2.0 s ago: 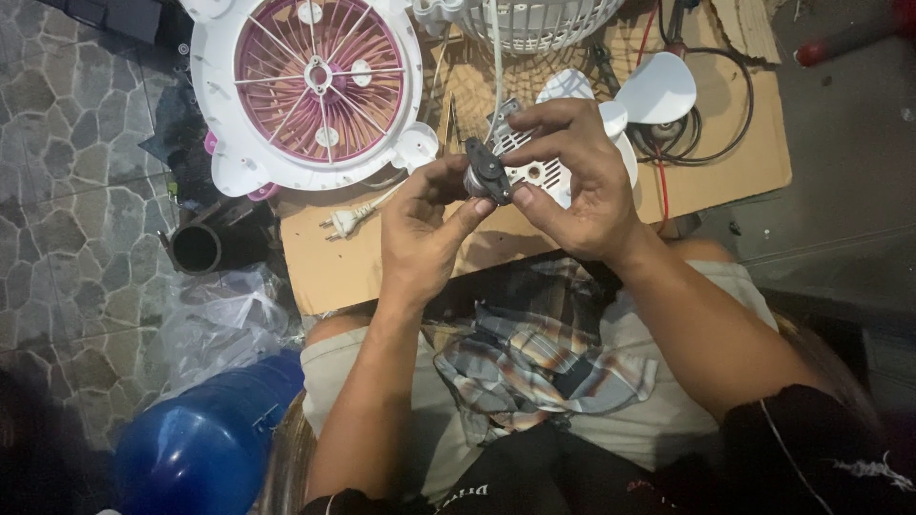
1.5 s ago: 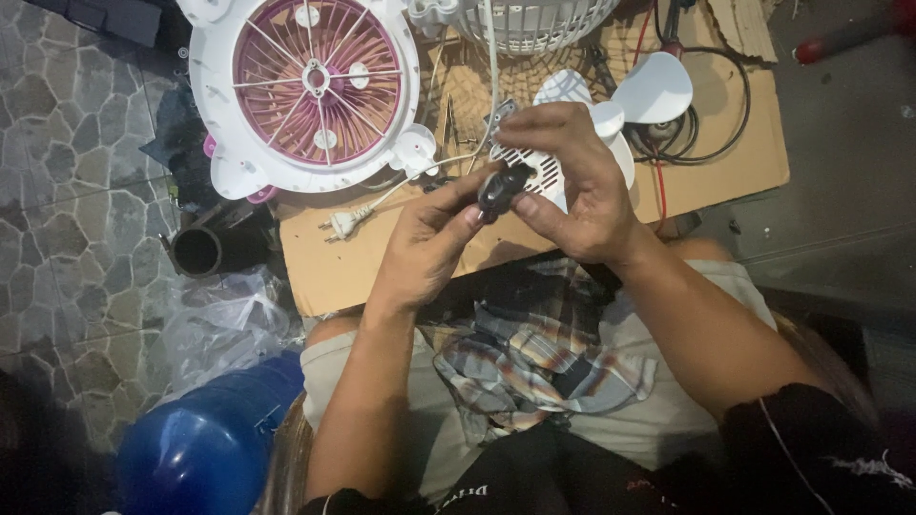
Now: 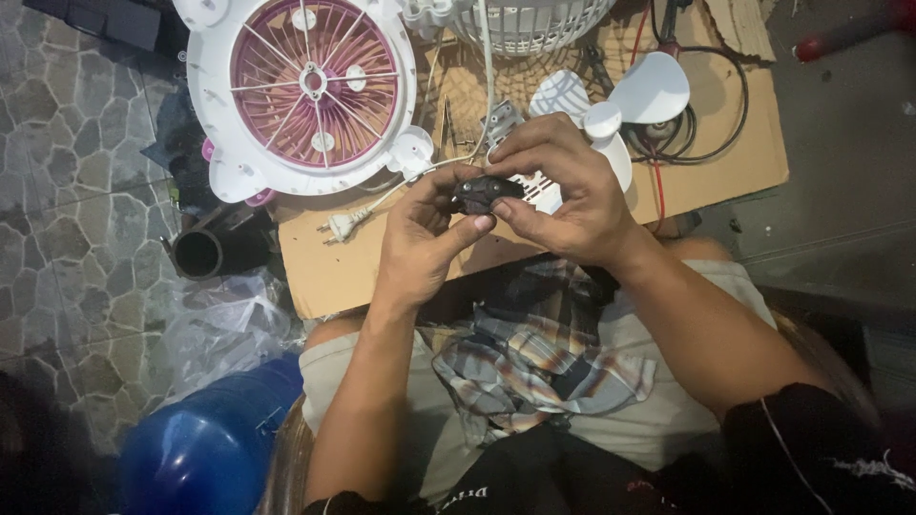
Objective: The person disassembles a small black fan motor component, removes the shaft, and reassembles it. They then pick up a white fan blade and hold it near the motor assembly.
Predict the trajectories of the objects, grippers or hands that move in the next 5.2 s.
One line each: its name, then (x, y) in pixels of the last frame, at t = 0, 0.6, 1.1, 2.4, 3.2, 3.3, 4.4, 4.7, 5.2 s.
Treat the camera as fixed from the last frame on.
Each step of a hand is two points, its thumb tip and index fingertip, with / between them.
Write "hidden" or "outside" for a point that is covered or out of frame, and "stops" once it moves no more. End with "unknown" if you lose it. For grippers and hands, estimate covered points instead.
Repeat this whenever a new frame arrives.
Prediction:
black oval bearing bracket: (487, 193) (488, 192) (489, 187) (437, 214) stops
metal motor rotor with shaft: (477, 205) (477, 204) (471, 200) (392, 161) hidden hidden hidden hidden hidden
left hand: (492, 217)/(478, 173) (490, 219)/(477, 170) (492, 219)/(475, 171) (415, 182)/(378, 151) (480, 206)/(447, 171) (480, 206)/(448, 171) (479, 206)/(446, 168) (481, 209)/(450, 172) (485, 210)/(453, 175)
right hand: (494, 202)/(487, 169) (496, 203)/(489, 169) (501, 193)/(495, 162) (463, 192)/(462, 194) (507, 173)/(491, 163) (503, 174)/(488, 164) (495, 182)/(483, 155) (474, 212)/(470, 159) (479, 206)/(472, 170)

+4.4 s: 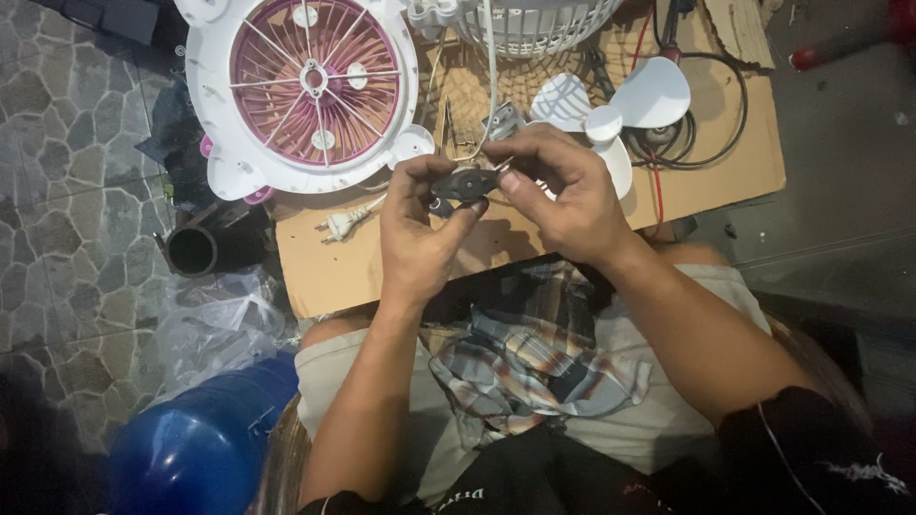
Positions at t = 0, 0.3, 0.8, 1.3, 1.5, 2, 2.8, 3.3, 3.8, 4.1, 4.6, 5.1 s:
black oval bearing bracket: (467, 183) (472, 186) (474, 188) (480, 185) (496, 168) (511, 137) (472, 164) (418, 160) (423, 162) (416, 159) (410, 155) (428, 158)
metal motor rotor with shaft: hidden hidden hidden hidden (475, 189) (437, 194) hidden hidden hidden (439, 202) (439, 202) hidden
metal tweezers: (447, 124) (447, 124) (447, 124) (447, 124) (447, 124) (447, 124) (447, 124) (447, 124) (455, 146) (460, 159) (468, 180) (518, 164)
left hand: (483, 203)/(451, 164) (484, 206)/(455, 169) (488, 207)/(457, 172) (489, 208)/(459, 172) (488, 209)/(463, 176) (440, 213)/(430, 183) (445, 172)/(448, 148) (393, 155)/(402, 155) (395, 160)/(400, 143) (391, 160)/(392, 147) (389, 160)/(387, 145) (416, 166)/(403, 133)
right hand: (501, 178)/(489, 151) (479, 209)/(476, 155) (484, 202)/(478, 166) (489, 197)/(483, 164) (508, 179)/(501, 146) (535, 138)/(514, 116) (492, 170)/(485, 152) (469, 190)/(470, 187) (475, 175)/(473, 173) (476, 183)/(467, 170) (473, 186)/(473, 177) (527, 195)/(517, 163)

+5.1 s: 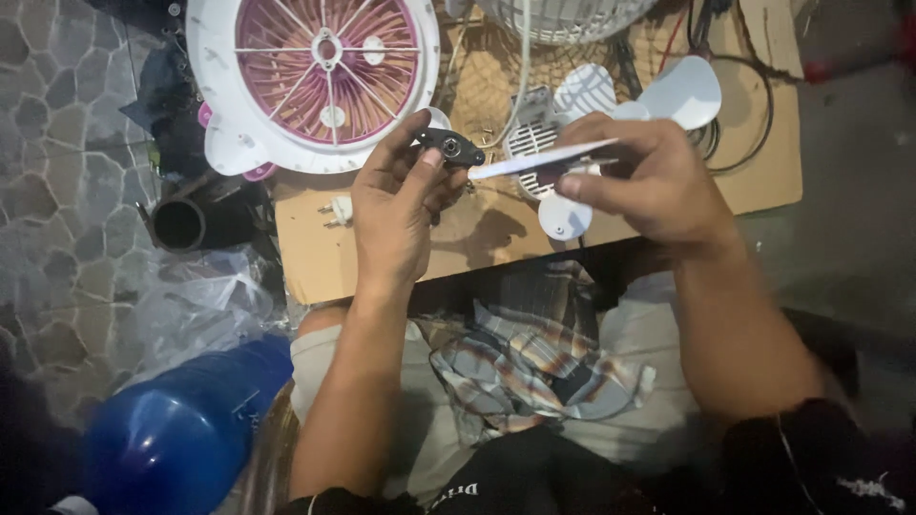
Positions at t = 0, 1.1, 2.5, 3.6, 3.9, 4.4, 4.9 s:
black oval bearing bracket: (451, 146) (466, 146) stops
metal tweezers: (551, 160) (518, 149) (496, 159) (479, 162) (479, 162) (477, 162) (487, 157)
left hand: (438, 153)/(425, 117) (459, 154)/(443, 119) (470, 163)/(462, 140) (454, 156)/(457, 144) (451, 158)/(455, 145) (451, 159)/(450, 144) (459, 155)/(456, 142)
right hand: (554, 193)/(545, 158) (523, 162)/(513, 129) (509, 161)/(494, 155) (491, 170)/(481, 169) (491, 170)/(480, 166) (491, 169)/(480, 165) (501, 166)/(491, 156)

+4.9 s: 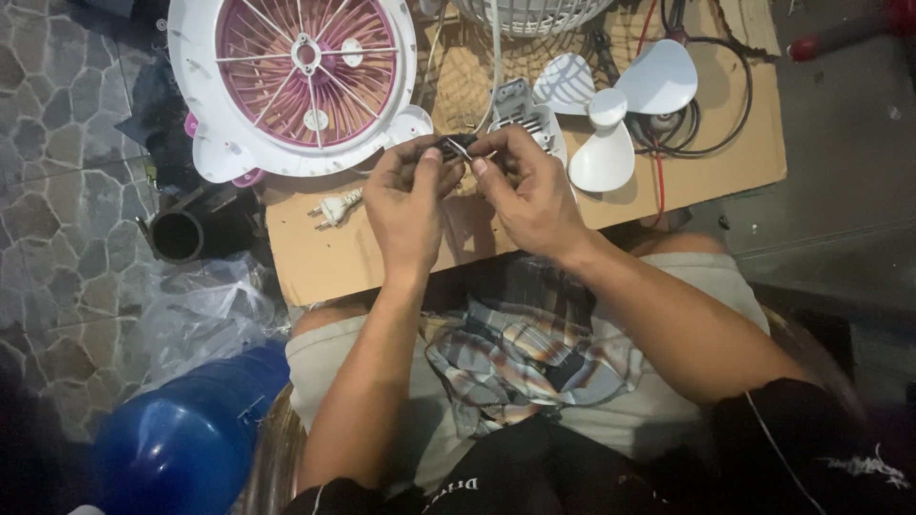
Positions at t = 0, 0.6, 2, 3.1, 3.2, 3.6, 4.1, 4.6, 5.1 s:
left hand: (439, 153)/(437, 141) (441, 161)/(439, 147) (446, 157)/(446, 145) (437, 151)/(451, 152) (438, 151)/(452, 152) (437, 151)/(450, 154) (437, 151)/(448, 151) (445, 160)/(444, 136) (442, 164)/(437, 139)

